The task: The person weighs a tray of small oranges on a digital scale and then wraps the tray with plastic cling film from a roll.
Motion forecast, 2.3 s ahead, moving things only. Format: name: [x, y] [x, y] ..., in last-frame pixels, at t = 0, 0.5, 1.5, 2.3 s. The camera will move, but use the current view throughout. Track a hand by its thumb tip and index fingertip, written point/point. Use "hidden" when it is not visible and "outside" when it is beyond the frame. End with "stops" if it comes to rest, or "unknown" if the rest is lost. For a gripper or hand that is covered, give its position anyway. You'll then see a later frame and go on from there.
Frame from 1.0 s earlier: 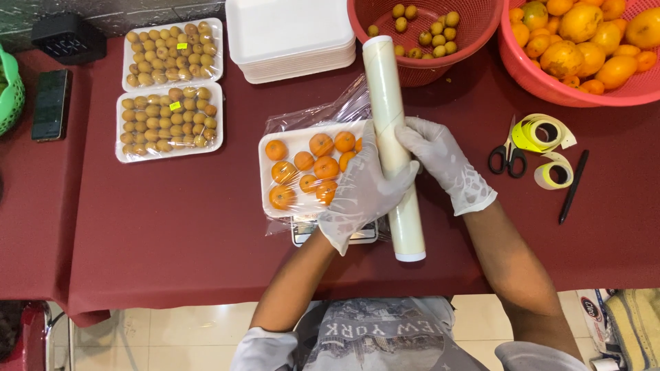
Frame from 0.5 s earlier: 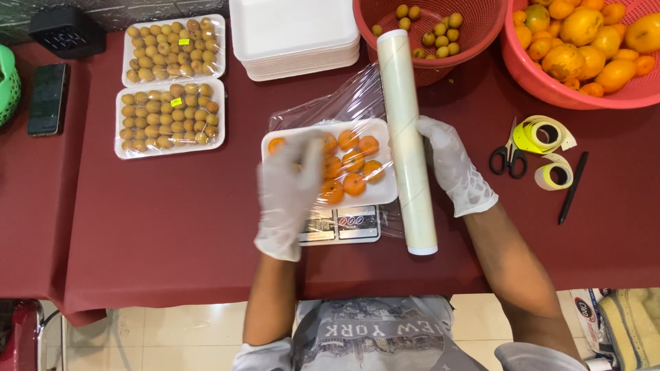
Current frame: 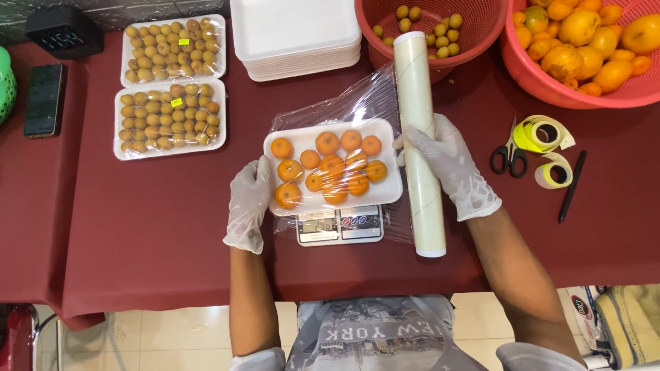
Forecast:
roll of cling film: [420, 144] [428, 147] [443, 185] [434, 170]
right hand: [402, 129]/[409, 125] [426, 125]/[420, 121] [435, 149]/[429, 151] [426, 141]/[423, 144]

